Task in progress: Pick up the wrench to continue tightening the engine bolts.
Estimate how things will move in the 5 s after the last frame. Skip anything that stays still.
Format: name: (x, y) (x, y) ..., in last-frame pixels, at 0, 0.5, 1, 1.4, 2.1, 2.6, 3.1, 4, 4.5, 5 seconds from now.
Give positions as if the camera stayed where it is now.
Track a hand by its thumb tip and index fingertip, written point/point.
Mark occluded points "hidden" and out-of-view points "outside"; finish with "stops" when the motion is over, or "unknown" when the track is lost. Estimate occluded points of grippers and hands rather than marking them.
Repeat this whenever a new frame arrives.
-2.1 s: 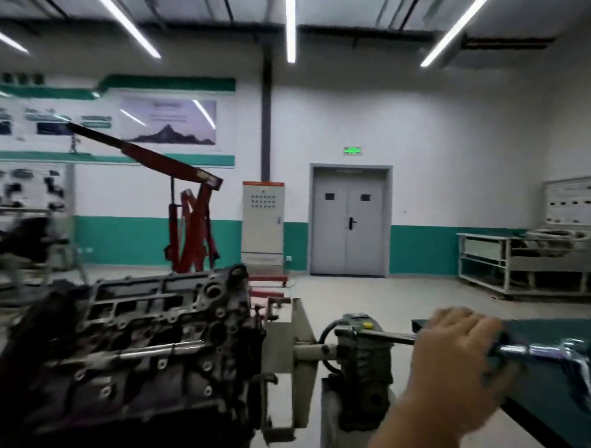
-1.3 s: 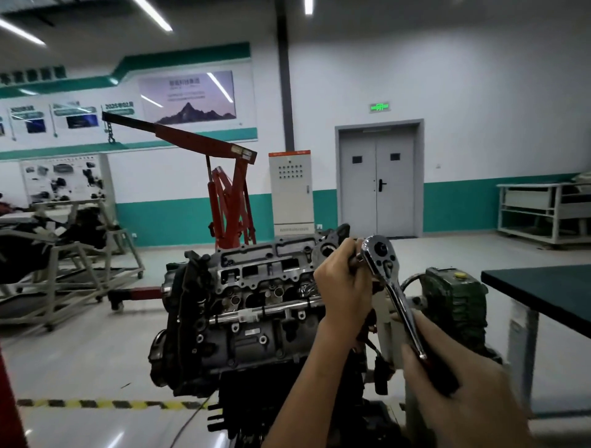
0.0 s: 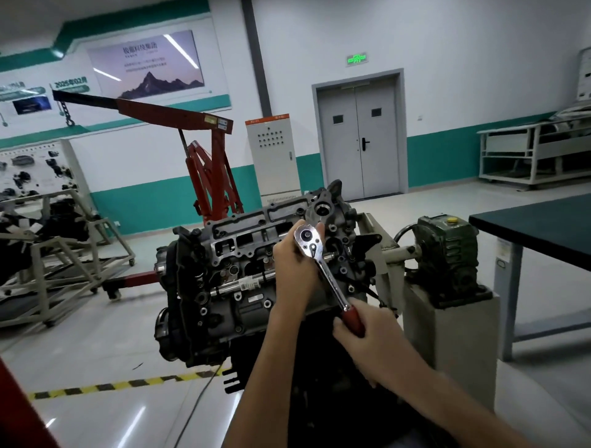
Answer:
red-handled ratchet wrench with extension: (331, 279) (334, 282) (348, 244) (313, 287) (321, 284) (345, 247) (334, 278) (348, 245) (320, 285) (337, 273)
left hand: (323, 224)/(314, 246) (323, 230)/(318, 246) (320, 243)/(315, 248) (319, 242)/(312, 247) (324, 243)/(315, 249) (323, 244)/(315, 250) (310, 245)/(310, 249) (316, 242)/(312, 252) (306, 240)/(310, 243) (313, 242)/(312, 247)
right hand: (330, 319)/(349, 333) (334, 323)/(352, 331) (376, 256)/(383, 250) (302, 337)/(310, 337) (313, 336)/(322, 335) (379, 259)/(384, 253) (353, 323)/(356, 310) (380, 257)/(384, 248) (326, 339)/(333, 326) (357, 315)/(361, 307)

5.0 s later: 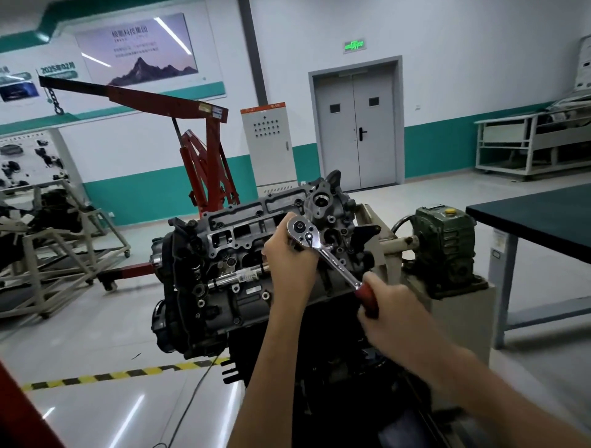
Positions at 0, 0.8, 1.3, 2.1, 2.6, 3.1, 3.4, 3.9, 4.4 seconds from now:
red-handled ratchet wrench with extension: (336, 265) (323, 275) (347, 237) (350, 245) (336, 267) (316, 279) (344, 256) (316, 277) (343, 249)
right hand: (357, 307)/(361, 300) (322, 337)/(327, 322) (388, 256)/(386, 244) (388, 267)/(385, 257) (360, 319)/(352, 298) (313, 348)/(320, 337) (380, 287)/(377, 275) (317, 340)/(325, 329) (379, 278)/(378, 266)

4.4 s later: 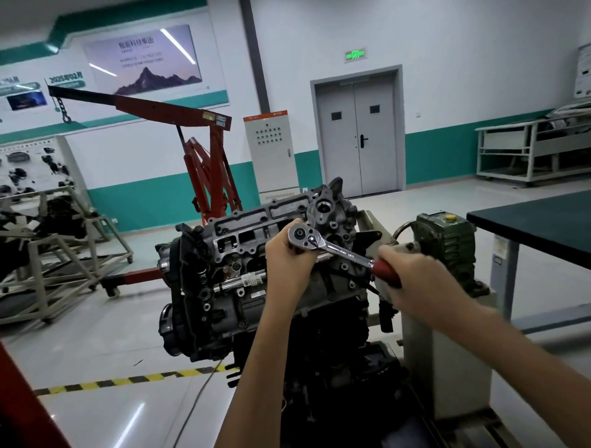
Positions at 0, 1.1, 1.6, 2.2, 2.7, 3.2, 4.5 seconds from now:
red-handled ratchet wrench with extension: (345, 253) (326, 278) (329, 273) (344, 241) (338, 263) (320, 280) (345, 240)
right hand: (381, 281)/(379, 270) (339, 340)/(338, 321) (333, 309)/(343, 308) (372, 248)/(381, 246) (359, 291)/(364, 289) (312, 326)/(321, 326) (378, 245)/(380, 236)

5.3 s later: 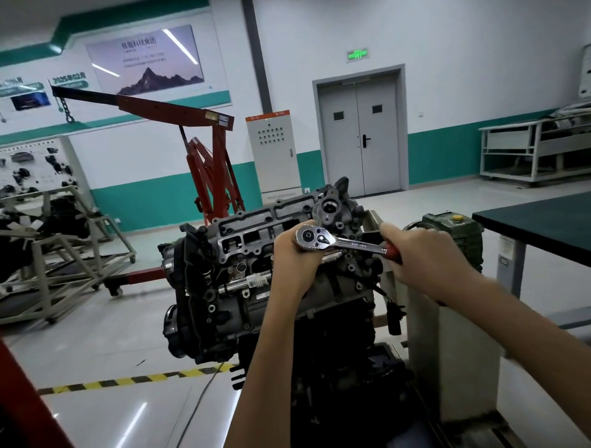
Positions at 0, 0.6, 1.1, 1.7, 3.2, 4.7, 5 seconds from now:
red-handled ratchet wrench with extension: (352, 244) (344, 269) (328, 280) (351, 261) (353, 254) (354, 251) (324, 284)
right hand: (383, 252)/(382, 239) (365, 306)/(362, 294) (322, 330)/(328, 317) (377, 288)/(377, 278) (384, 277)/(382, 263) (390, 273)/(384, 260) (320, 340)/(325, 317)

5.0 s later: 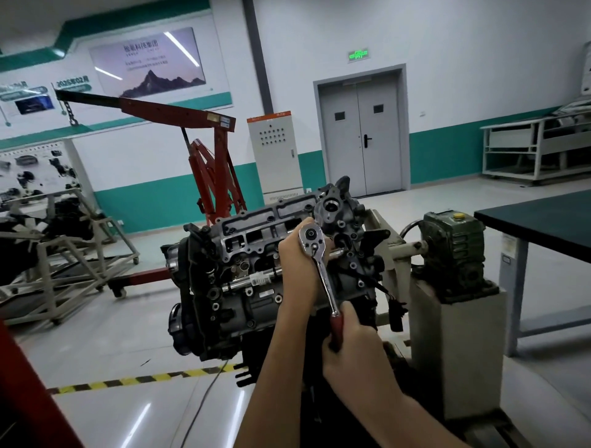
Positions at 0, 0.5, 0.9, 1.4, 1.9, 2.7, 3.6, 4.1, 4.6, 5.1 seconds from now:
red-handled ratchet wrench with extension: (326, 281) (351, 261) (342, 269) (328, 278) (355, 251) (352, 255) (331, 276) (354, 248) (351, 267) (331, 278)
right hand: (323, 336)/(327, 313) (380, 295)/(377, 281) (366, 312)/(362, 297) (325, 334)/(328, 316) (389, 278)/(383, 264) (383, 284)/(378, 269) (335, 332)/(336, 312) (392, 270)/(386, 257) (374, 310)/(369, 290) (328, 338)/(333, 310)

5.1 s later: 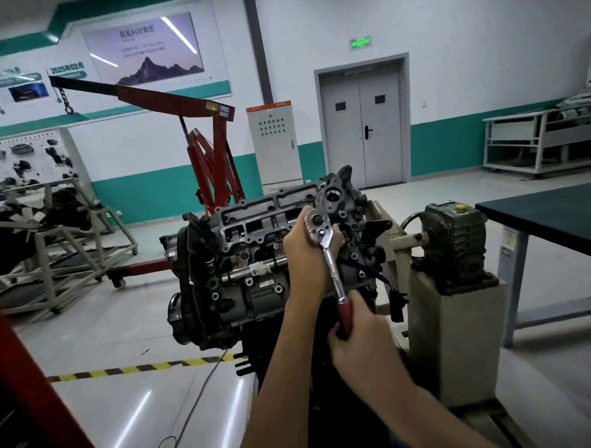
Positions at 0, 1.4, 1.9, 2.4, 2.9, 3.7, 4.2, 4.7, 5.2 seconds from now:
red-handled ratchet wrench with extension: (332, 268) (350, 263) (355, 241) (326, 268) (349, 259) (347, 258) (362, 240) (331, 269) (348, 258)
right hand: (329, 328)/(335, 300) (366, 307)/(364, 284) (392, 264)/(388, 248) (323, 328)/(328, 303) (366, 307)/(363, 281) (364, 306)/(364, 288) (399, 264)/(393, 247) (327, 328)/(333, 305) (365, 311)/(362, 286)

